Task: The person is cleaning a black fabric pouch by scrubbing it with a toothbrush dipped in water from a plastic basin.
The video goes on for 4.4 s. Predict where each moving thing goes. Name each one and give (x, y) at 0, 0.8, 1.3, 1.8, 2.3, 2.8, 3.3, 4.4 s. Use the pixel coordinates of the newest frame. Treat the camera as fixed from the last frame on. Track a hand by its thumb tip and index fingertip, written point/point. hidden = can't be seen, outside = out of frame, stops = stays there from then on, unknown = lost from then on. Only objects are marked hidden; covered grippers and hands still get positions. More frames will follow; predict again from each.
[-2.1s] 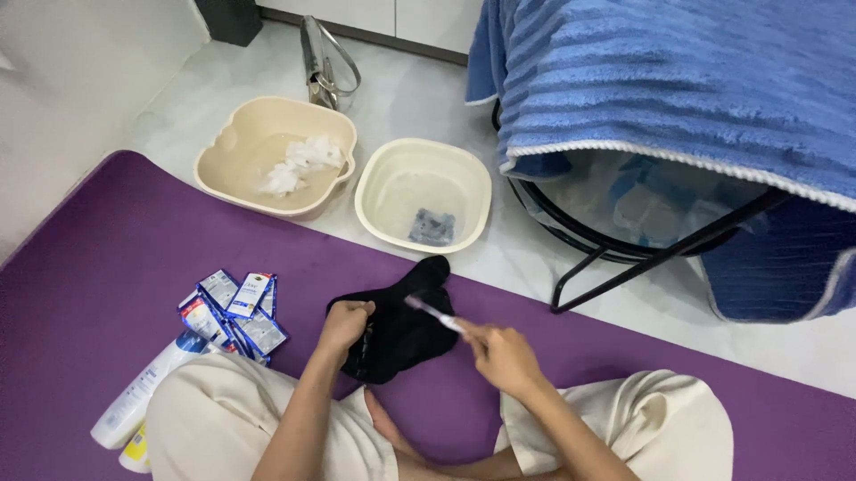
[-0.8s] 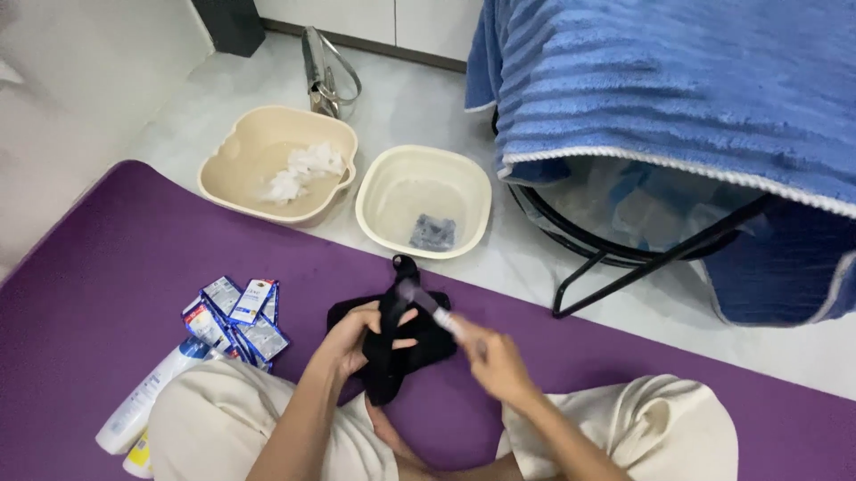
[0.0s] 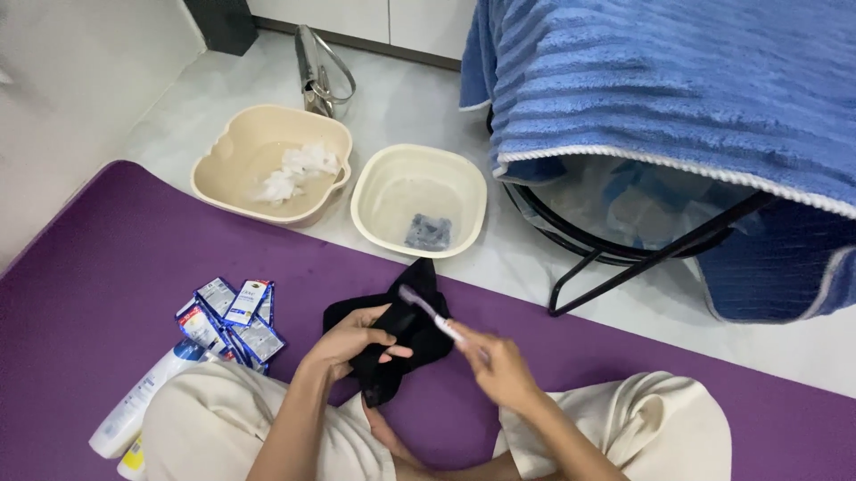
purple and white toothbrush: (444, 323) (444, 319) (445, 321) (439, 326) (473, 296) (533, 271) (531, 269) (558, 265)
left hand: (388, 344)/(408, 319) (388, 343)/(407, 312) (386, 341)/(403, 302) (385, 335)/(401, 297) (433, 385)/(458, 359) (479, 394)/(482, 361) (420, 324)/(423, 320) (331, 246)/(341, 244)
right hand: (465, 348)/(450, 324) (471, 348)/(453, 317) (473, 354)/(454, 325) (475, 357)/(449, 321) (463, 327)/(461, 322) (518, 290)/(516, 307) (514, 294)/(522, 317) (536, 296)/(544, 315)

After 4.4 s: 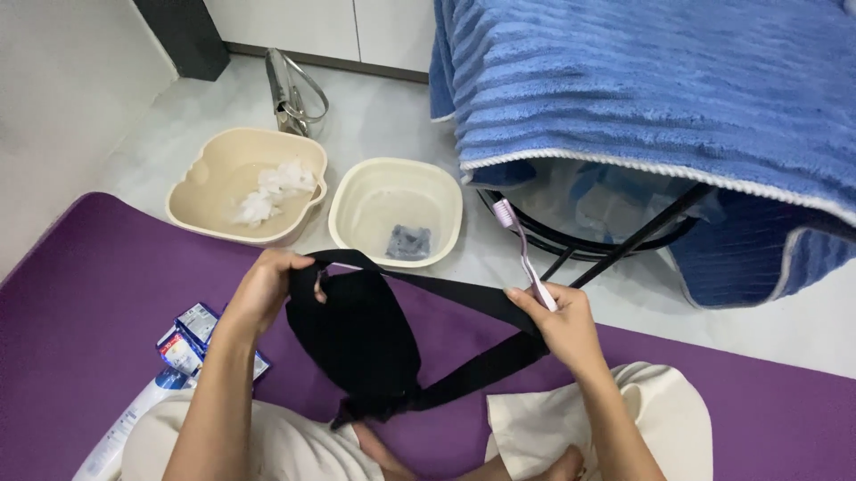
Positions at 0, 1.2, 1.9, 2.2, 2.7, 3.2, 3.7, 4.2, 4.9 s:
black fabric pouch with strap: (356, 337) (352, 358) (353, 344) (379, 354) (382, 351) (385, 344) (386, 362) (382, 333) (393, 338)
purple and white toothbrush: (528, 263) (534, 272) (507, 260) (520, 281) (520, 293) (525, 285) (525, 279) (475, 324) (423, 350)
left hand: (310, 260)/(320, 257) (303, 293)/(332, 282) (305, 260)/(310, 252) (324, 268)/(332, 269) (345, 274)/(323, 257) (451, 335)/(466, 303) (426, 245)/(414, 265) (379, 153)/(386, 176) (385, 135)/(397, 160)
right hand: (510, 295)/(519, 313) (529, 298)/(529, 316) (498, 300)/(494, 311) (509, 292)/(503, 301) (508, 300)/(501, 301) (523, 293)/(505, 297) (513, 280)/(493, 296) (466, 337)/(426, 338) (404, 361)/(428, 325)

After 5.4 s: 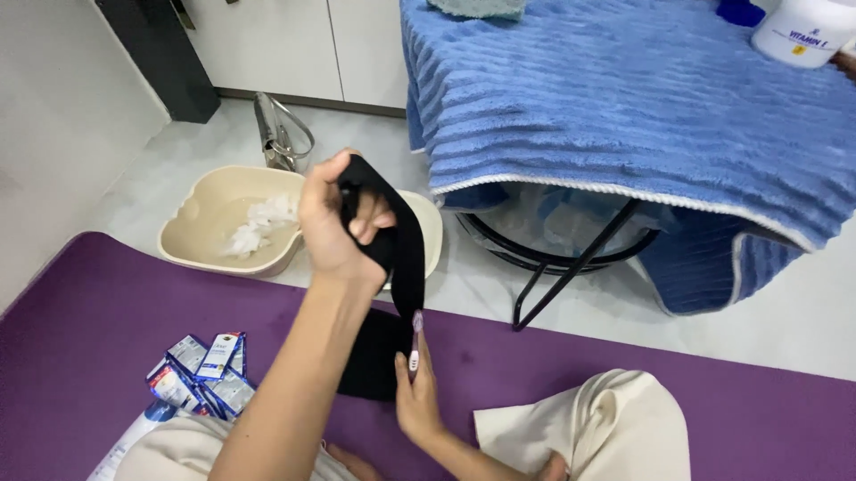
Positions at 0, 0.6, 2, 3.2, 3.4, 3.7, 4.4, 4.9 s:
black fabric pouch with strap: (372, 350) (501, 365) (453, 357) (371, 378) (365, 371) (353, 373) stops
purple and white toothbrush: (413, 357) (499, 269) (423, 262) (486, 324) (468, 282) (407, 258) (418, 286) (433, 288)
left hand: (336, 157)/(358, 171) (181, 272)/(182, 285) (288, 378)/(277, 382) (405, 357)/(406, 328) (418, 424)/(425, 334) (404, 400)/(404, 324) (401, 406)/(401, 323) (402, 400)/(385, 318)
right hand: (400, 360)/(416, 327) (481, 287)/(506, 296) (438, 298)/(457, 289) (467, 334)/(480, 339) (466, 296)/(470, 275) (415, 268)/(409, 261) (446, 308)/(426, 286) (454, 321)/(444, 290)

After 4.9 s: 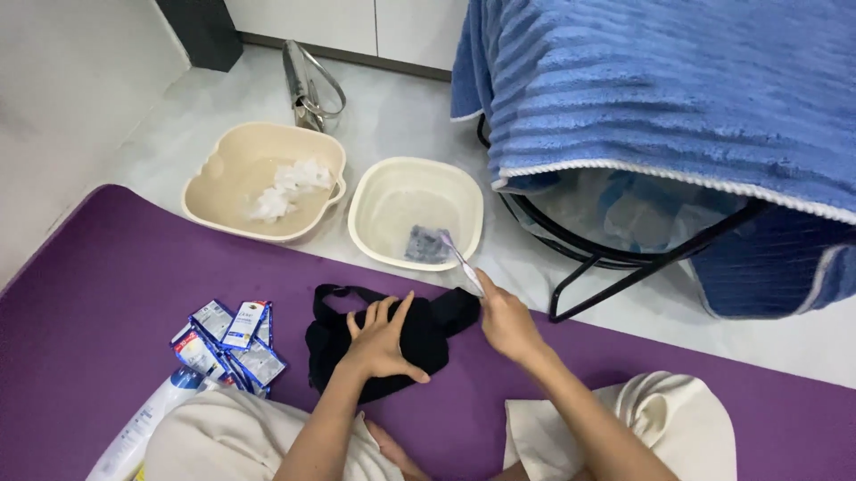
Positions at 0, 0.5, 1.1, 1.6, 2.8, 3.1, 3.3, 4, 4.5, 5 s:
purple and white toothbrush: (467, 269) (446, 351) (446, 364) (439, 334) (450, 344) (450, 341) (450, 351) (449, 357) (446, 340) (449, 356)
left hand: (428, 381)/(410, 294) (413, 380)/(403, 296) (406, 383)/(401, 300) (411, 379)/(402, 300) (410, 382)/(404, 299) (407, 385)/(413, 305) stops
right hand: (488, 305)/(478, 271) (464, 405)/(455, 355) (468, 422)/(456, 373) (460, 374)/(441, 334) (466, 384)/(456, 346) (460, 364)/(448, 334) (465, 390)/(453, 349) (470, 396)/(456, 361) (459, 375)/(447, 342) (464, 396)/(452, 358)

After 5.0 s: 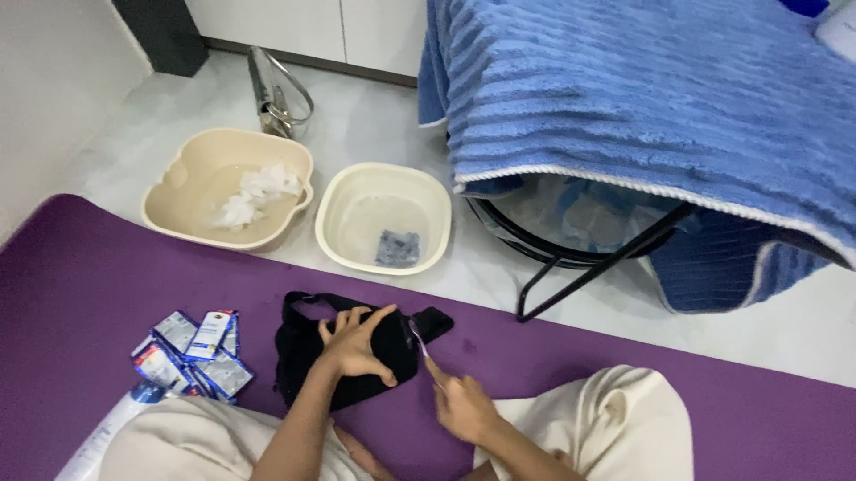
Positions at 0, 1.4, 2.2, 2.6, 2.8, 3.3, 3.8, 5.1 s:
purple and white toothbrush: (427, 355) (439, 361) (443, 354) (446, 339) (424, 350) (437, 355) (427, 361) (414, 370)
left hand: (386, 388)/(393, 310) (382, 386)/(390, 309) (384, 385)/(392, 308) (384, 386)/(394, 308) (385, 385)/(394, 308) (382, 384)/(392, 308) (390, 370)/(386, 297) (391, 367)/(385, 295)
right hand: (441, 393)/(429, 357) (456, 396)/(439, 364) (458, 381)/(445, 354) (458, 371)/(446, 341) (436, 384)/(427, 353) (459, 389)/(439, 355) (448, 399)/(430, 366) (430, 409)/(421, 374)

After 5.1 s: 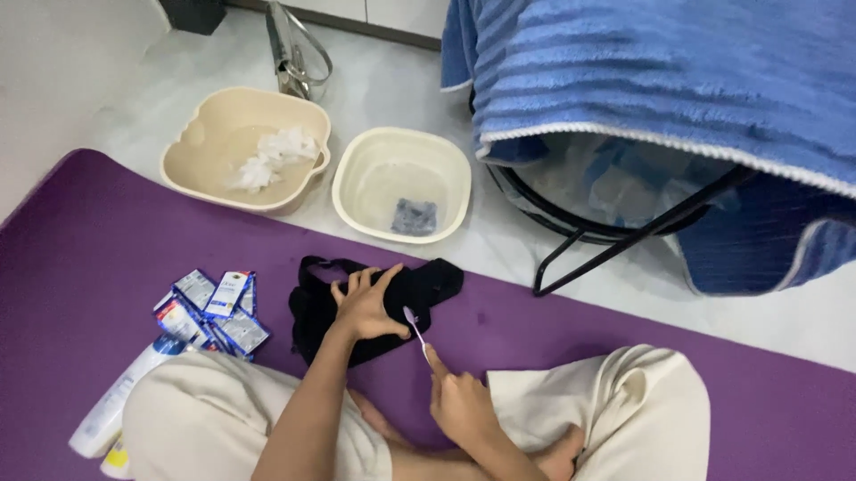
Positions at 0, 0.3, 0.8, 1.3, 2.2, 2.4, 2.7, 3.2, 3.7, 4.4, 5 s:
black fabric pouch with strap: (360, 315) (359, 311) (358, 312) (357, 311) (364, 324) (332, 324) (332, 310) (314, 326) stops
purple and white toothbrush: (425, 345) (423, 348) (430, 345) (441, 335) (489, 282) (529, 274) (526, 282) (498, 249) (419, 194) (440, 229) (457, 275)
left hand: (402, 341)/(398, 268) (400, 338)/(398, 265) (399, 338)/(399, 265) (406, 335)/(396, 264) (389, 384)/(423, 288) (368, 373)/(399, 282) (379, 356)/(395, 284) (400, 310)/(396, 280) (403, 304)/(388, 276) stops
right hand: (441, 383)/(433, 348) (441, 387)/(434, 351) (454, 385)/(439, 347) (447, 358)/(436, 328) (479, 294)/(456, 286) (527, 268)/(526, 266) (520, 281)/(520, 282) (491, 271)/(498, 247) (422, 201)/(420, 194) (450, 238)/(448, 230) (465, 301)/(457, 282)

